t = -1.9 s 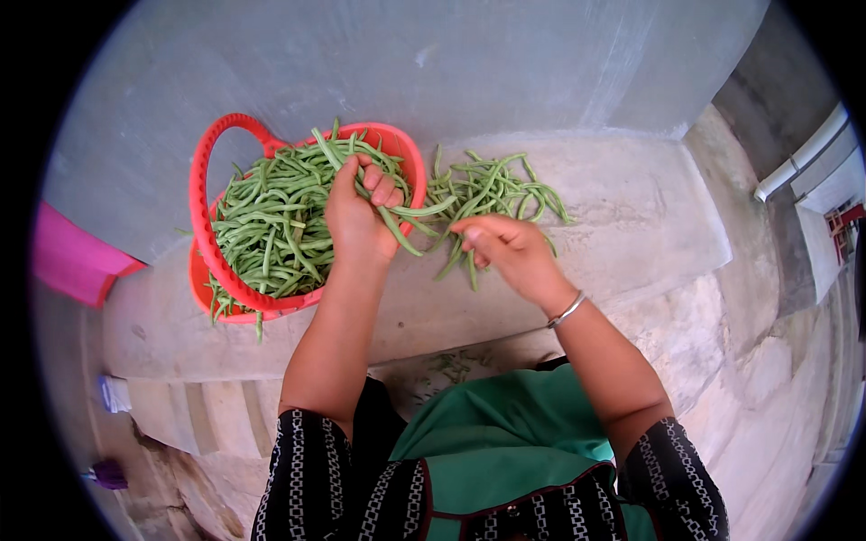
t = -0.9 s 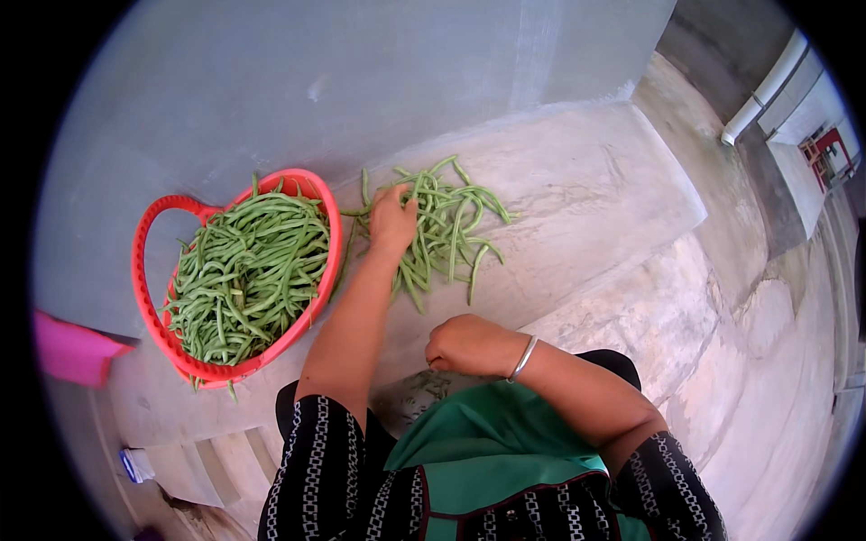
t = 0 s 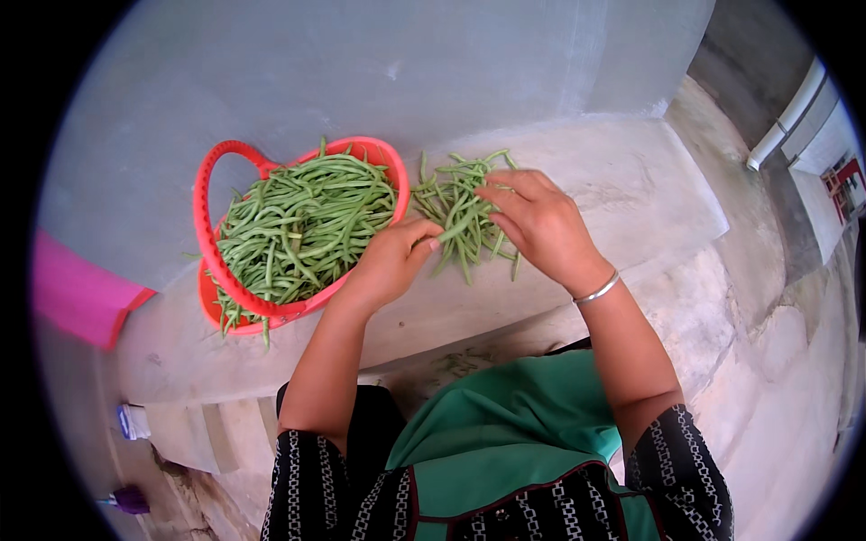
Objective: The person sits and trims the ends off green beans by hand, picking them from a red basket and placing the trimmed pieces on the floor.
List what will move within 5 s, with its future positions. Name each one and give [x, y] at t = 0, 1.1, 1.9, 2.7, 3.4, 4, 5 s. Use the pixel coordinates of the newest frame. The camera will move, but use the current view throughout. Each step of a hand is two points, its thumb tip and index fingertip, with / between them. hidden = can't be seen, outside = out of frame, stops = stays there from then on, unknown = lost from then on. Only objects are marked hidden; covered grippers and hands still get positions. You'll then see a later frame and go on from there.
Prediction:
long green bean: [456, 225] [368, 234] [391, 205] hidden hidden hidden hidden
large bunch of green beans: hidden hidden hidden [268, 231] [246, 151] [230, 182] [351, 226]
pale yellowish bean: hidden hidden hidden hidden hidden [236, 171] [416, 223]
left hand: [433, 243]/[436, 235] [350, 198]/[363, 189] [392, 196]/[394, 192] [292, 230]/[257, 204] [250, 150]/[230, 127] [209, 154]/[200, 138] [346, 200]/[348, 185]
right hand: [494, 214]/[484, 200] [429, 298]/[434, 293] [583, 177]/[572, 186] [440, 348]/[428, 336] [446, 332]/[434, 321] [428, 244]/[417, 214] [453, 248]/[451, 232]

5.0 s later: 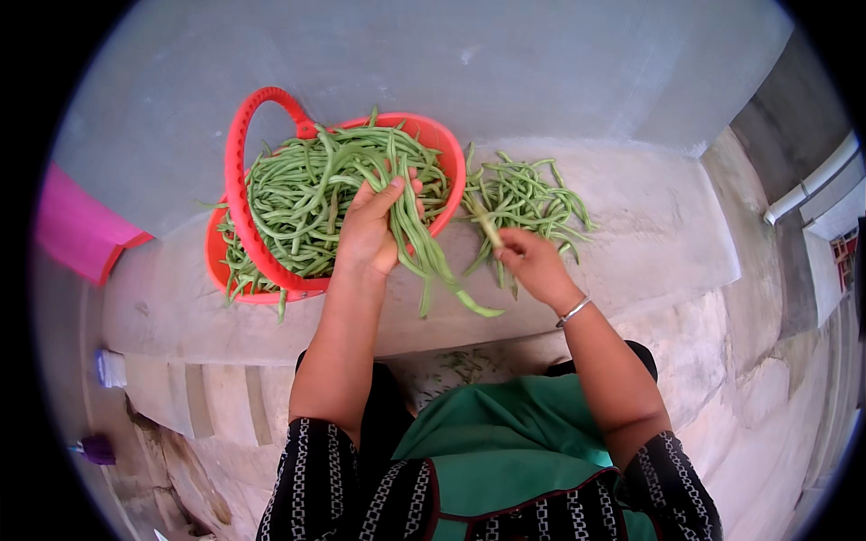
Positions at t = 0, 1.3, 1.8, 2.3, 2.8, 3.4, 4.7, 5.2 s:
large bunch of green beans: [399, 210] [489, 259] [496, 280] [475, 252] [393, 195] [379, 196] [394, 205] [475, 189]
pale yellowish bean: [484, 222] [469, 277] stops
left hand: [399, 180]/[402, 164] [503, 268]/[505, 237] [518, 290]/[536, 284] [469, 230]/[500, 224] [388, 165]/[398, 161] [375, 161]/[376, 163] [378, 168]/[389, 168] [475, 145]/[478, 148]
right hand: [497, 250]/[495, 233] [558, 214]/[555, 194] [527, 241]/[525, 233] [584, 210]/[569, 212] [517, 259]/[510, 281] [510, 261]/[504, 270] [511, 244]/[508, 277] [633, 212]/[621, 221]

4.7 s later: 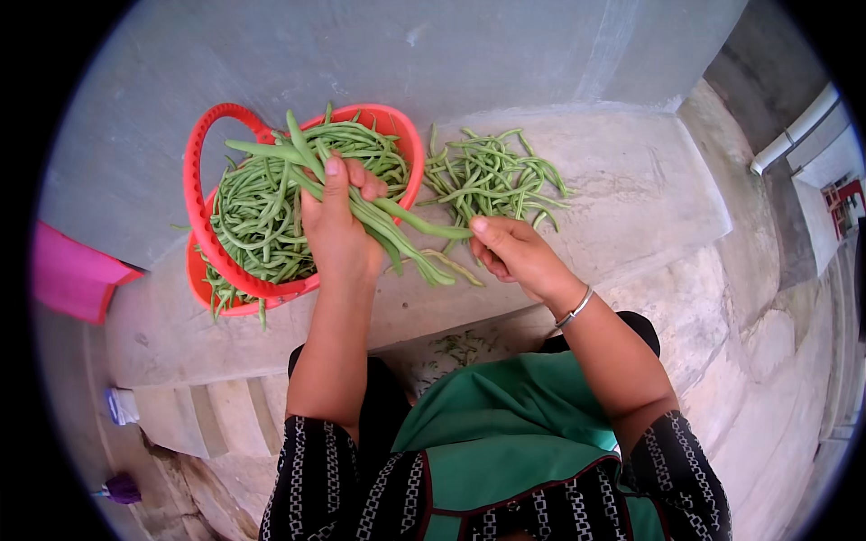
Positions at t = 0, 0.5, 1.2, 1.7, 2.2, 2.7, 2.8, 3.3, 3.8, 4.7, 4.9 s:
large bunch of green beans: [349, 195] [437, 167] hidden hidden hidden hidden hidden hidden hidden hidden hidden
bunch of curved green beans: hidden hidden hidden [271, 146] [387, 155] [422, 189] [432, 188] [415, 182] [398, 178] [413, 184] [467, 154]
left hand: [327, 160]/[339, 159] [432, 123]/[437, 126] [336, 190]/[333, 169] [273, 152]/[259, 143] [374, 163]/[381, 169] [419, 192]/[417, 178] [436, 202]/[435, 195] [419, 175]/[428, 179] [396, 165]/[405, 172] [417, 176]/[427, 181] [462, 149]/[463, 144]
right hand: [477, 219]/[479, 253] [606, 171]/[594, 183] [455, 305]/[445, 297] [440, 297]/[430, 288] [508, 182]/[508, 157] [534, 193]/[525, 173] [544, 180]/[537, 161] [499, 196]/[485, 212] [472, 227]/[482, 248] [436, 301]/[438, 305] [457, 271]/[453, 290]

